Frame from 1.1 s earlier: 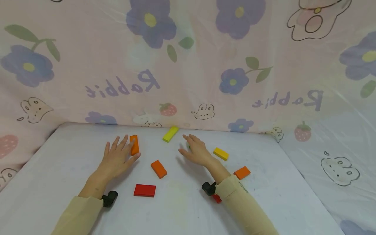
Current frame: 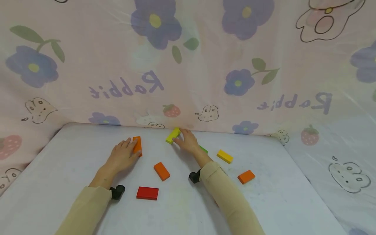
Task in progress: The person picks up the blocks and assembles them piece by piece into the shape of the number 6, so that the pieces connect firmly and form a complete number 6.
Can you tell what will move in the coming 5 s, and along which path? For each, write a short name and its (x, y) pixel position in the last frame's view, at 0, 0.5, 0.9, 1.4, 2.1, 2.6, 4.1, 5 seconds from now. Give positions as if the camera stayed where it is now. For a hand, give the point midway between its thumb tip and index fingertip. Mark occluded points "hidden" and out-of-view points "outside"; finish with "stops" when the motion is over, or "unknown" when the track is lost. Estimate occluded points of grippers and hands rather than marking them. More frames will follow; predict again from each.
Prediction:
lime-yellow block: (173, 135) (173, 136) (172, 135) (173, 135) (173, 139) hidden (168, 144) (167, 143)
orange block: (137, 146) (137, 146) (138, 146) (139, 146) (143, 150) (150, 154) (162, 165) (163, 163)
left hand: (138, 147) (137, 148) (137, 149) (137, 149) (144, 152) (149, 156) (163, 167) (164, 165)

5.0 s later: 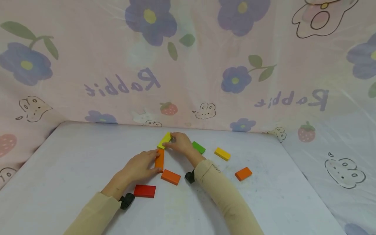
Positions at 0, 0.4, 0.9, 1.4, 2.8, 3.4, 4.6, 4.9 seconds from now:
right hand: (168, 140) (169, 140) (174, 137) (182, 142) (182, 168) (174, 180) (176, 177) (176, 176)

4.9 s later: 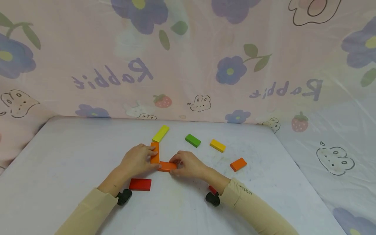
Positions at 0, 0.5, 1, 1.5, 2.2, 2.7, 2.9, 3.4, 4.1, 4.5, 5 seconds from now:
green block: (193, 140) (193, 140) (193, 140) (191, 139) (190, 143) (187, 152) (185, 155) (184, 159) stops
right hand: (172, 169) (171, 168) (183, 146) (192, 139) (194, 146) (190, 154) (189, 157) (187, 161) (176, 166) (172, 170) (172, 167)

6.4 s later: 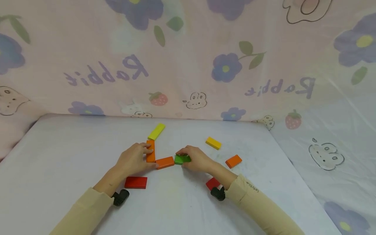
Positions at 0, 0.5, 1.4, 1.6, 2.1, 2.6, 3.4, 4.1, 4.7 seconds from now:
golden yellow block: (214, 143) (214, 143) (214, 143) (214, 143) (214, 143) (214, 142) (214, 142) (213, 144) (208, 151)
right hand: (181, 161) (182, 161) (199, 157) (201, 155) (208, 149) (212, 142) (214, 142) (216, 147) (211, 153)

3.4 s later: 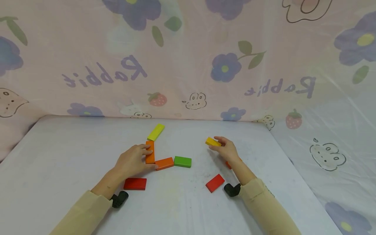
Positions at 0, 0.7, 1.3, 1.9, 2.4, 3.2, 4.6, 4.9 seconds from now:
golden yellow block: (213, 143) (213, 145) (208, 152) (203, 160) (200, 164) (200, 165) (199, 169) (199, 169)
right hand: (214, 143) (216, 147) (211, 154) (206, 162) (203, 167) (202, 169) (202, 173) (203, 173)

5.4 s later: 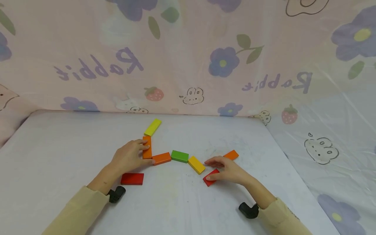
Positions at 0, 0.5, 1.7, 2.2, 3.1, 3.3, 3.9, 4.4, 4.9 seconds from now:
red block: (211, 178) (212, 178) (203, 185) (200, 183) (197, 183) stops
right hand: (208, 172) (215, 176) (208, 183) (206, 182) (204, 182) (203, 182) (206, 180) (220, 163) (229, 158)

